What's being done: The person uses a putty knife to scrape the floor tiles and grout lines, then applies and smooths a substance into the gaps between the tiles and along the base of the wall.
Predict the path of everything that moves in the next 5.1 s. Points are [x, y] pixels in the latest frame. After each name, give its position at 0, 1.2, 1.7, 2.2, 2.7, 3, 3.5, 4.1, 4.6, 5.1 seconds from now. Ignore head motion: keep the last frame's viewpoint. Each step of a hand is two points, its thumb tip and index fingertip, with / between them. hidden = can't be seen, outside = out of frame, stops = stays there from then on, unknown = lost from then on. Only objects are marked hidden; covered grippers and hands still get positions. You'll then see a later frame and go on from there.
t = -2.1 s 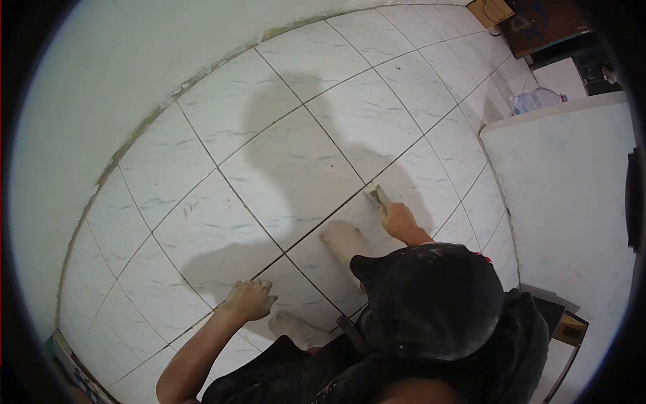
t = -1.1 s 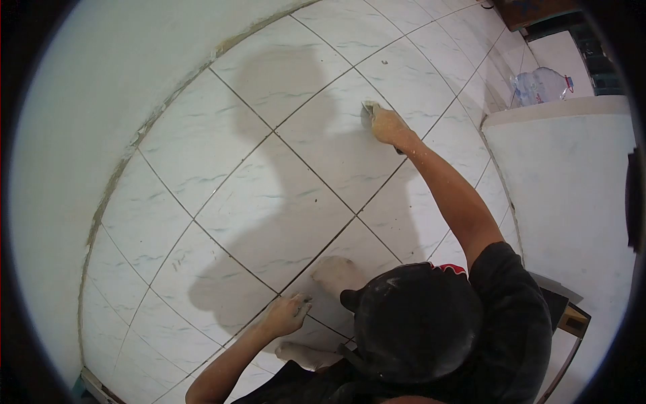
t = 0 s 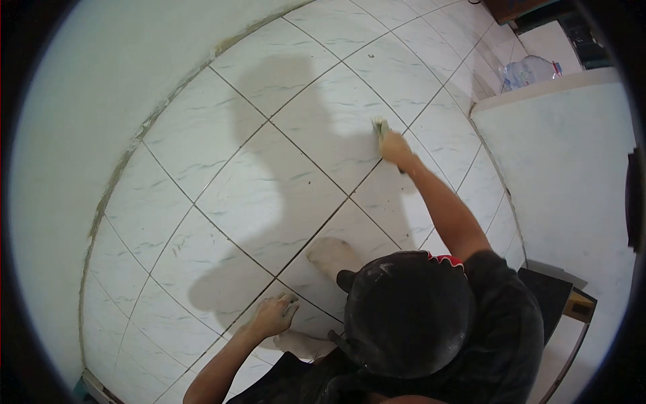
putty knife with dark handle: [386, 140] [433, 214] [447, 181] [438, 143] [434, 144] [431, 140] [452, 141] [471, 152] [476, 165] [474, 168]
left hand: [296, 306]/[295, 300] [317, 311]/[315, 304] [377, 270]/[373, 264] [443, 197]/[439, 190] [431, 205]/[429, 194] [425, 216]/[428, 197] [427, 219]/[432, 197] [427, 219]/[435, 199] [424, 222]/[431, 204] [423, 223]/[429, 209]
right hand: [380, 136]/[384, 131] [427, 216]/[428, 206] [444, 183]/[443, 179] [440, 150]/[438, 153] [435, 154]/[434, 155] [432, 148]/[430, 148] [450, 143]/[449, 146] [471, 150]/[470, 147] [475, 164]/[475, 162] [474, 166]/[472, 158]

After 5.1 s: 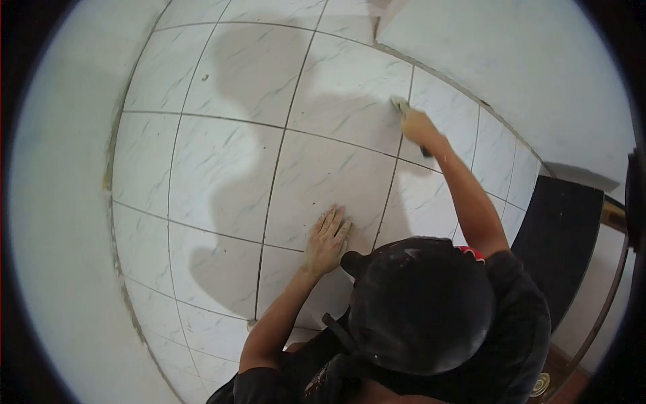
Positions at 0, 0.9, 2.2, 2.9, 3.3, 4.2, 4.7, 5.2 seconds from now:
putty knife with dark handle: [407, 116] [399, 239] [240, 262] [149, 306] [163, 286] [159, 289] [149, 290] [143, 288]
left hand: [346, 239]/[349, 219] [344, 248]/[348, 226] [252, 336]/[252, 327] [185, 363]/[183, 357] outside [190, 391]/[180, 381] stops
right hand: [404, 116]/[399, 103] [456, 292]/[458, 292] [250, 271]/[233, 255] [154, 312]/[148, 301] [169, 289]/[164, 285] [164, 297]/[165, 291] [156, 297]/[158, 292] [149, 296]/[152, 290]

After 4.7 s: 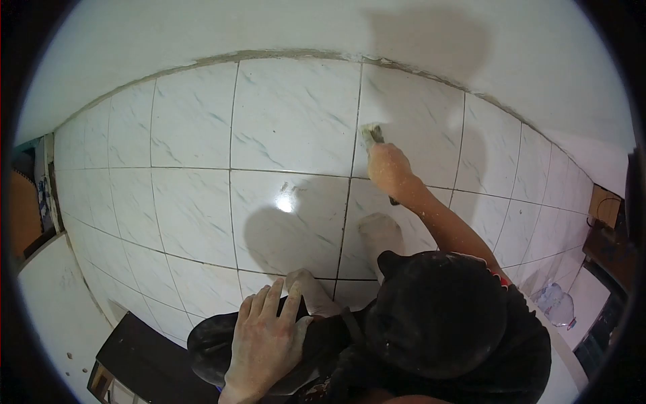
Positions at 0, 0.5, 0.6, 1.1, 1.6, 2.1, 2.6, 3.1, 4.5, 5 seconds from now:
putty knife with dark handle: [380, 147] [376, 129] [376, 137] [378, 131] [378, 124] [379, 127] [370, 145] [365, 145] [362, 151] [361, 145]
left hand: [306, 321]/[294, 287] [307, 324]/[295, 289] [305, 325]/[293, 289] [305, 326]/[292, 292] [301, 327]/[287, 293] [298, 328]/[284, 296] [302, 333]/[288, 301] stops
right hand: [374, 164]/[375, 162] [366, 141]/[371, 145] [366, 142]/[371, 146] [374, 142]/[376, 144] [373, 142]/[375, 144] [376, 144]/[377, 145] [362, 154]/[365, 156] [356, 150]/[357, 141] [350, 150]/[347, 130] [350, 145]/[349, 125]

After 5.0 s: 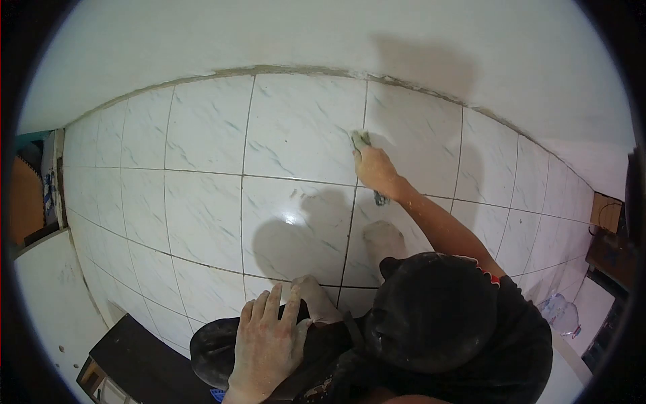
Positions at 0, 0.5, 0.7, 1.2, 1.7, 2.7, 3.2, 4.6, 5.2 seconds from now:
putty knife with dark handle: [366, 155] [371, 146] [373, 154] [372, 154] [367, 135] [396, 151] [403, 132] [399, 118] [405, 160]
left hand: [307, 323]/[294, 292] [307, 324]/[295, 291] [307, 324]/[294, 290] [306, 323]/[293, 289] [308, 319]/[296, 286] [312, 314]/[301, 280] unknown
right hand: [357, 154]/[356, 137] [362, 146]/[358, 130] [363, 149]/[360, 132] [362, 148]/[359, 131] [358, 138]/[357, 121] [388, 137]/[389, 125] [394, 129]/[394, 122] [388, 116]/[390, 105] [397, 147]/[395, 136]

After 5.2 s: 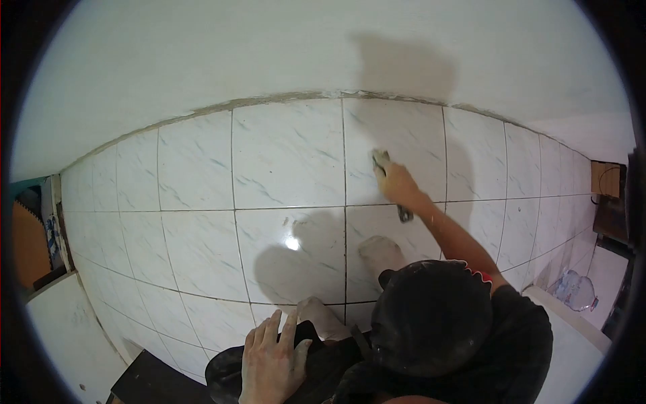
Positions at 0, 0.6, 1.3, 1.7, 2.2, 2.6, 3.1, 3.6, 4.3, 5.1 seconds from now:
putty knife with dark handle: [389, 174] [403, 137] [432, 173] [459, 169] [474, 155] [508, 259] [507, 228] [486, 186] [484, 169] [483, 164]
left hand: [307, 342]/[291, 313] [310, 341]/[295, 310] [309, 329]/[296, 305] [324, 327]/[313, 302] [316, 341]/[312, 313] [385, 287]/[386, 267] [449, 248]/[437, 240] [481, 168]/[479, 180] [475, 146]/[469, 159] [475, 141]/[467, 153]
right hand: [378, 162]/[376, 151] [393, 130]/[395, 127] [426, 160]/[429, 151] [462, 153]/[463, 153] [469, 144]/[472, 140] [502, 255]/[504, 249] [506, 230]/[504, 229] [492, 184]/[489, 191] [490, 164]/[493, 171] [487, 158]/[492, 166]

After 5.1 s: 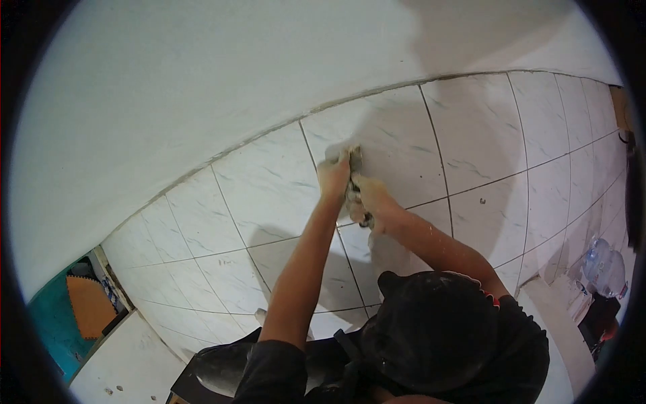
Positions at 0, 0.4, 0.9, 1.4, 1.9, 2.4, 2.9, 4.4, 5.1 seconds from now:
putty knife with dark handle: [358, 180] [367, 164] [371, 147] [379, 162] [388, 170] [401, 183] [410, 172] [449, 122] [430, 148]
left hand: [348, 148]/[349, 164] [355, 133]/[354, 151] [360, 122]/[361, 137] [368, 129]/[363, 141] [375, 135]/[373, 152] [394, 145]/[386, 157] [404, 135]/[397, 152] [438, 97]/[422, 104] [423, 112]/[412, 127]
right hand: [354, 175]/[355, 189] [362, 159]/[365, 169] [367, 143]/[369, 152] [376, 153]/[377, 161] [385, 161]/[386, 168] [400, 173]/[400, 184] [410, 165]/[410, 178] [450, 117]/[455, 123] [430, 139]/[433, 148]

